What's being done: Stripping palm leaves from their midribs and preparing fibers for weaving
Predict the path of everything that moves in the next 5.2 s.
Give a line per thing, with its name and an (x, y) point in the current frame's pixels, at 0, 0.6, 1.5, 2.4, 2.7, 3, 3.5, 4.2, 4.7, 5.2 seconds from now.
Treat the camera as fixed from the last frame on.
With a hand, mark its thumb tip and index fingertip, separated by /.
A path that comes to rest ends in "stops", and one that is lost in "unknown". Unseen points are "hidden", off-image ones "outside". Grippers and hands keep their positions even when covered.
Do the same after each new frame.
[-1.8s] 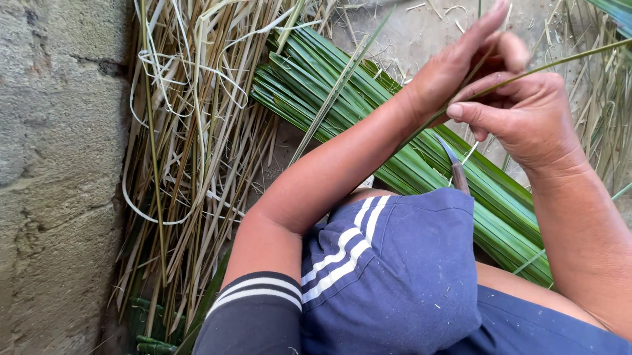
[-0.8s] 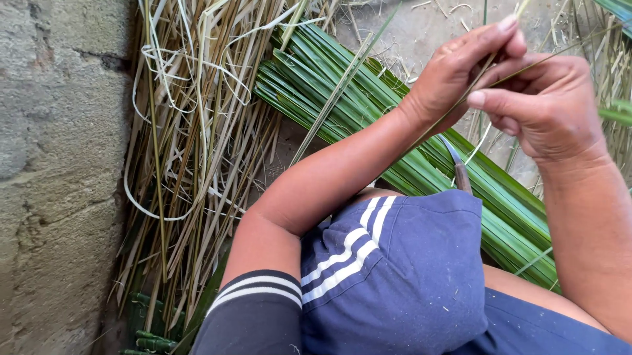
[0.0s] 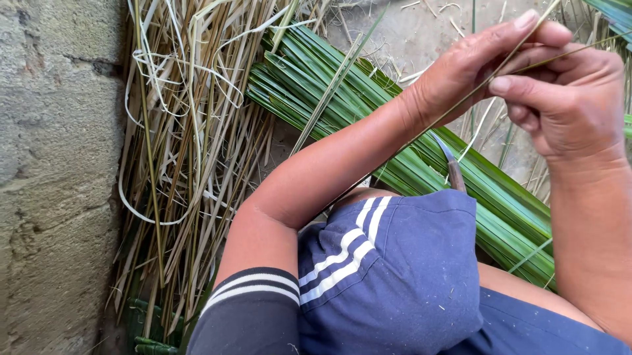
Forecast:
long green palm strip: (490, 79) (480, 88) (473, 89) (475, 85) (459, 101) (437, 119) (470, 91) (463, 98) (450, 110) (471, 92)
left hand: (518, 20)/(558, 47) (509, 11)/(532, 29) (498, 13)/(496, 53) (493, 27)/(499, 58) (486, 13)/(505, 33) (467, 7)/(487, 23) (491, 34)/(506, 54) (504, 18)/(509, 65) (494, 12)/(506, 36) (515, 13)/(512, 60)
right hand: (494, 88)/(505, 72) (485, 98)/(497, 77) (482, 96)/(488, 79) (483, 92)/(489, 78) (466, 112)/(471, 93) (443, 130)/(444, 115) (480, 97)/(488, 82) (461, 112)/(467, 100) (458, 119)/(464, 102) (480, 97)/(488, 85)

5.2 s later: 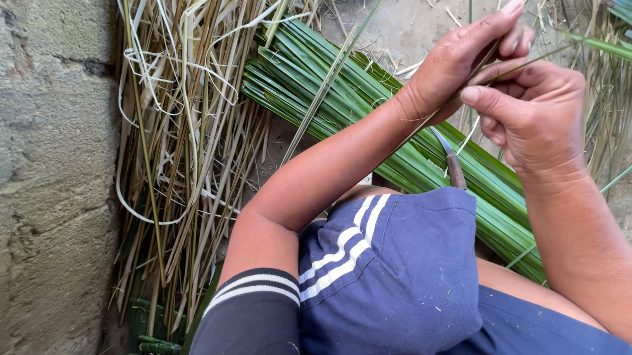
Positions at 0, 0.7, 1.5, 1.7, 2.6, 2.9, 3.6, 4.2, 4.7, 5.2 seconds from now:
long green palm strip: (464, 89) (451, 98) (482, 81) (484, 74) (497, 68) (450, 103) (474, 90) (477, 88) (486, 74) (497, 63)
left hand: (506, 6)/(505, 55) outside/(522, 19) outside/(550, 33) outside/(521, 39) outside/(532, 35) outside outside/(526, 12) (515, 14)/(544, 44) (461, 82)/(462, 75) (404, 176)/(396, 171)
right hand: (473, 93)/(481, 81) (460, 107)/(466, 92) (488, 93)/(498, 76) (495, 81)/(503, 70) (505, 78)/(517, 60) (460, 113)/(464, 97) (485, 99)/(495, 79) (493, 90)/(504, 76) (496, 80)/(499, 71) (506, 68)/(513, 59)

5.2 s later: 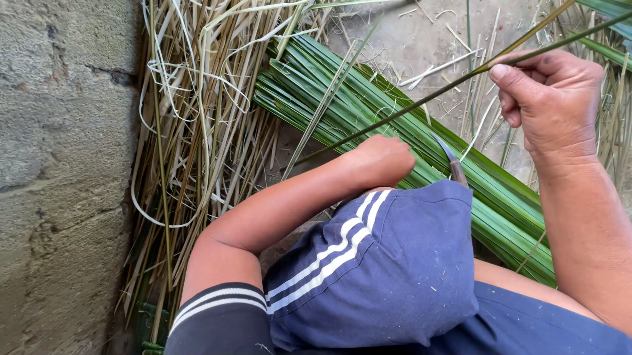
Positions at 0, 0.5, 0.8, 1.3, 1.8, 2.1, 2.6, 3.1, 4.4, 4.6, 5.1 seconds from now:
long green palm strip: (489, 67) (479, 77) (477, 78) (448, 98) (465, 76) (459, 89) (459, 82) (433, 108) (455, 79) (458, 78) (433, 105)
left hand: (404, 176)/(396, 172) (448, 30)/(467, 6) (516, 2)/(525, 42) outside/(492, 8) (490, 4)/(497, 46) (484, 0)/(493, 32) (482, 17)/(501, 47) outside/(488, 8) (468, 26)/(490, 55) (471, 23)/(486, 53) outside/(487, 22)
right hand: (497, 72)/(504, 63) (490, 83)/(495, 70) (490, 79)/(493, 68) (455, 109)/(461, 90) (473, 84)/(480, 70) (464, 98)/(471, 80) (470, 89)/(478, 72) (443, 117)/(445, 99) (465, 84)/(469, 69) (467, 85)/(472, 70) (441, 112)/(444, 97)

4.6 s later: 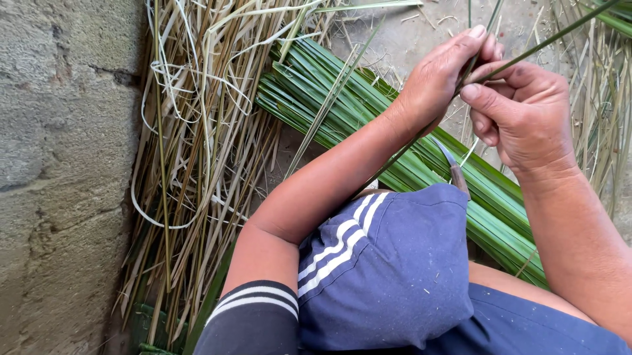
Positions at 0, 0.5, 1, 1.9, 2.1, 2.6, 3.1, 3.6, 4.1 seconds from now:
long green palm strip: (462, 86) (436, 112) (459, 92) (462, 90) (459, 92) (445, 106) (466, 89) (420, 130) (416, 127)
left hand: (476, 32)/(490, 61) (470, 5)/(491, 31) (472, 27)/(492, 51) (475, 39)/(487, 71) (474, 34)/(486, 63) (491, 10)/(507, 36) (473, 40)/(490, 65) (432, 29)/(456, 44) (417, 81)/(430, 104)
right hand: (471, 93)/(476, 79) (445, 119)/(448, 105) (468, 100)/(473, 84) (470, 98)/(475, 83) (467, 101)/(474, 87) (455, 113)/(462, 97) (472, 99)/(478, 80) (430, 141)/(428, 127) (426, 138)/(423, 123)

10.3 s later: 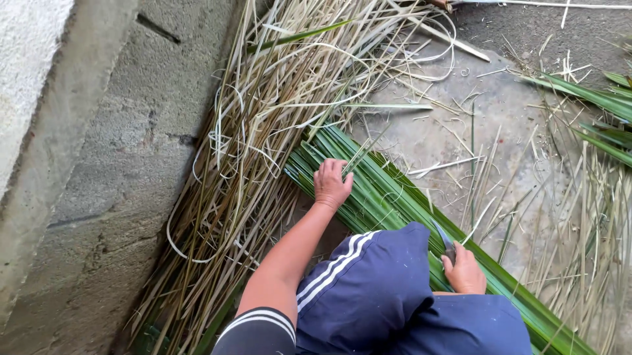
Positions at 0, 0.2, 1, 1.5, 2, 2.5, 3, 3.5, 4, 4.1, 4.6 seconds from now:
small knife with wooden handle: (449, 249) (451, 255) (513, 254) (391, 236) (404, 229) (463, 210) (421, 226) (413, 228) (454, 221) (475, 209) (417, 226)
thin pale palm midrib: (355, 160) (367, 151) (366, 174) (371, 198) (382, 197) (365, 211) (374, 195) (385, 198) (386, 208) (376, 208) (382, 203)
left hand: (349, 174)/(344, 164) (362, 167)/(357, 158) (357, 180)/(363, 179) (363, 207)/(370, 201) (373, 203)/(378, 199) (354, 219)/(360, 217) (366, 205)/(376, 193) (378, 204)/(386, 194) (375, 215)/(385, 205) (369, 215)/(380, 206) (376, 211)/(384, 201)
right hand: (445, 259)/(457, 244) (446, 265)/(458, 253) (522, 232)/(518, 231) (386, 206)/(375, 189) (395, 197)/(390, 188) (475, 167)/(464, 158) (411, 191)/(406, 178) (404, 194)/(403, 188) (461, 169)/(452, 163) (482, 170)/(480, 163) (406, 192)/(401, 188)

